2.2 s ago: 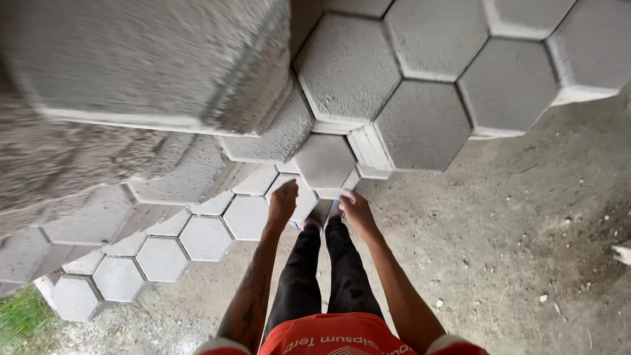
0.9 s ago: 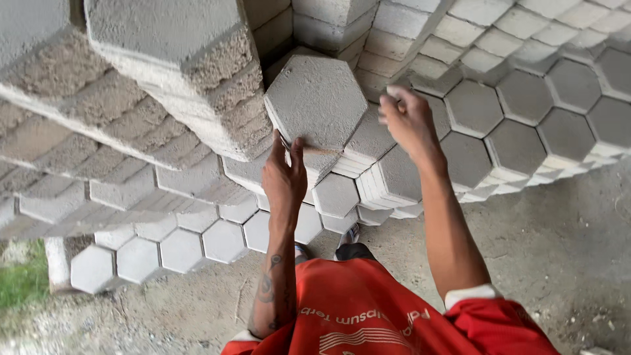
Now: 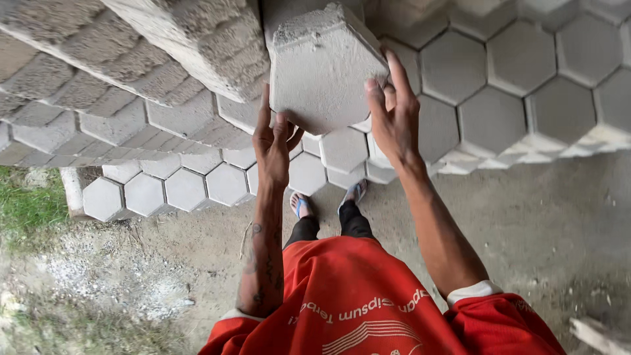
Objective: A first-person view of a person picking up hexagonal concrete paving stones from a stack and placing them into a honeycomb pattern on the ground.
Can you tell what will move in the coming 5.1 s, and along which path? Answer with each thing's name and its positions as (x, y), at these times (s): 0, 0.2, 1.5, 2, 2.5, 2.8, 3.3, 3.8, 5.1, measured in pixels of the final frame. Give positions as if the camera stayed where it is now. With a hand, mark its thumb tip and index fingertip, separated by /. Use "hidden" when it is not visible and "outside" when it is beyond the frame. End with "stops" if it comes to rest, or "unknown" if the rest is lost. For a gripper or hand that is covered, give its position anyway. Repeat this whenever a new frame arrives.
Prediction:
gray hexagonal concrete paver: (323, 77) (329, 131) (347, 150) (348, 147) (343, 147) (343, 147) (343, 147) (343, 147) hidden
gray hexagonal concrete paver: hidden (309, 26) (309, 26) (309, 26) (309, 26) (309, 26) (319, 46) (319, 55) (353, 153)
left hand: (281, 116)/(267, 91) (283, 151)/(277, 130) (322, 152)/(323, 151) (326, 147)/(324, 149) (295, 158)/(300, 157) (288, 104)/(285, 91) (293, 72)/(273, 69) (295, 85)/(272, 74) (329, 154)/(326, 144)
right hand: (372, 85)/(383, 55) (369, 145)/(381, 124) (362, 165)/(362, 161) (359, 163)/(365, 167) (346, 116)/(352, 114) (347, 28)/(349, 27) (363, 78)/(356, 90) (359, 19)/(363, 15) (376, 157)/(381, 157)

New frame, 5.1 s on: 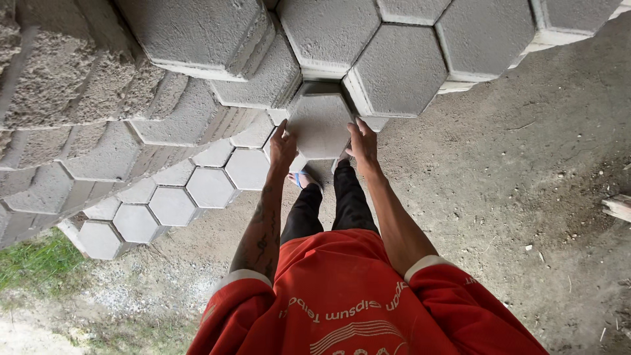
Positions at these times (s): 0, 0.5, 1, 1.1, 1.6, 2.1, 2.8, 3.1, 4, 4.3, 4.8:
gray hexagonal concrete paver: (320, 125) (317, 110) (315, 110) (310, 121) (310, 121) (310, 121) (310, 121) (310, 121) hidden hidden hidden
gray hexagonal concrete paver: (189, 22) (189, 22) (189, 22) (189, 22) (189, 22) (181, 11) (207, 39) (240, 88) (323, 134) (323, 122) (317, 108)
left hand: (292, 134)/(286, 120) (290, 126)/(294, 127) (290, 119)/(291, 122) (288, 120)/(289, 121) (234, 152)/(246, 143) (175, 94)/(170, 91) (190, 95)/(165, 87) (197, 122)/(177, 99) (296, 140)/(288, 125) (295, 134)/(298, 137) (287, 121)/(291, 126)
right hand: (348, 124)/(356, 118) (341, 125)/(343, 126) (337, 125)/(348, 123) (331, 129)/(348, 130) (252, 55)/(273, 39) (224, 59)/(252, 35) outside (290, 98)/(300, 58) (352, 135)/(360, 124) (351, 132)/(358, 130) (341, 118)/(358, 119)

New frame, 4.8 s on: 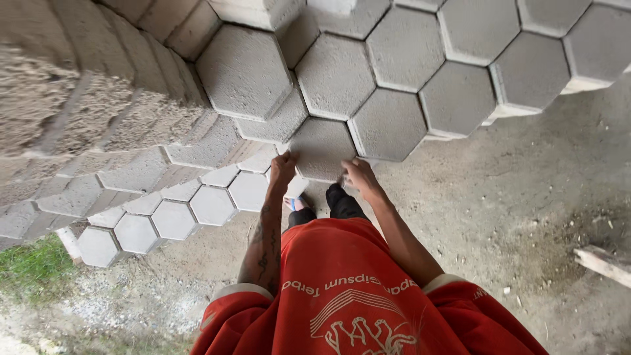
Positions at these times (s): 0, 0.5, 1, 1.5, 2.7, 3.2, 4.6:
gray hexagonal concrete paver: (321, 149) (306, 168) (306, 168) (306, 168) hidden hidden hidden
gray hexagonal concrete paver: (244, 72) (244, 72) (261, 111) (264, 115) (326, 168) (326, 148) (322, 154)
left hand: (294, 156)/(297, 159) (262, 159)/(273, 160) (229, 148)/(216, 141) (235, 148)/(221, 139) (295, 189)/(290, 172) (295, 167)/(299, 166) outside
right hand: (341, 160)/(354, 161) (280, 84)/(291, 72) (263, 172)/(268, 159) (276, 118)/(289, 99) (351, 193)/(355, 190) (352, 167)/(351, 168) outside

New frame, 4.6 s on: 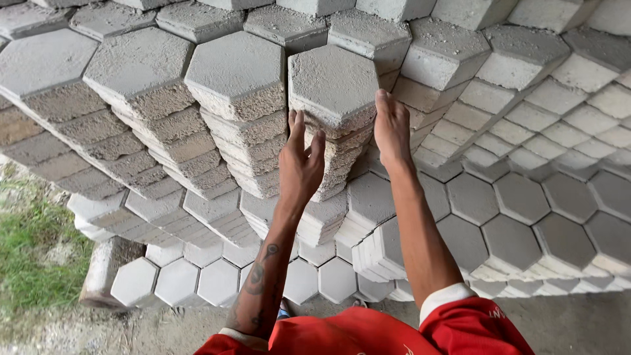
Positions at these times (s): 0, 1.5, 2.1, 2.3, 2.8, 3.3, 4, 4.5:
gray hexagonal concrete paver: (333, 82) (332, 110) (339, 208) (345, 251) (337, 280) (338, 262) (341, 256) (339, 254)
left hand: (323, 134)/(301, 111) (298, 126)/(285, 118) (293, 218)/(290, 196) (314, 248)/(312, 233) (322, 275)/(319, 266) (326, 258)/(314, 252) (327, 256)/(324, 258) (332, 278)/(325, 276)
right hand: (382, 92)/(380, 94) (366, 92)/(373, 79) (372, 231)/(389, 211) (369, 269)/(385, 256) (350, 284)/(359, 284) (350, 272)/(361, 275) (350, 268)/(358, 269) (351, 288)/(350, 290)

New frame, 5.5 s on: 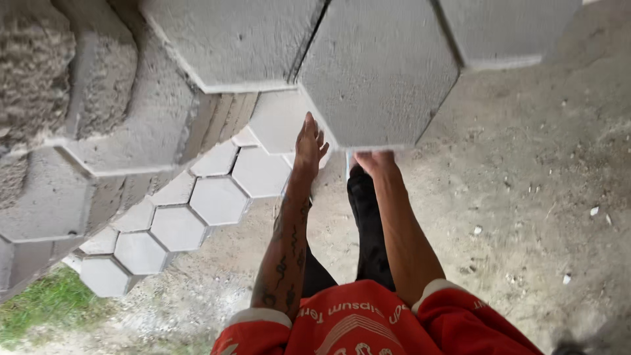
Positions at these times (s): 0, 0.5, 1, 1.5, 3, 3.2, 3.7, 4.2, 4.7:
left hand: (307, 118)/(309, 117) (309, 114)/(319, 112) (301, 115)/(305, 109) outside unknown
right hand: (376, 127)/(367, 128) (380, 130)/(369, 130) (359, 125)/(342, 129) (193, 305)/(188, 273) unknown

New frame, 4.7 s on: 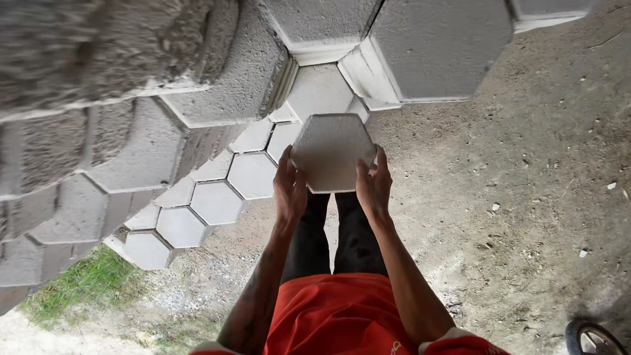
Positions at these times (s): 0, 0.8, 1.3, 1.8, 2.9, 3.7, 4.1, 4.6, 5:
gray hexagonal concrete paver: (332, 152) (322, 112) (319, 101) stops
left hand: (299, 168)/(289, 146) (305, 129)/(297, 118) (299, 121)/(301, 123) (324, 164)/(319, 152) (402, 6)/outside (349, 81)/(358, 31) (269, 145)/(276, 107) unknown
right hand: (357, 158)/(372, 141) (341, 122)/(347, 112) (339, 110)/(346, 101) (369, 178)/(362, 159) (501, 10)/outside (458, 55)/(458, 71) (447, 80)/(441, 45) unknown

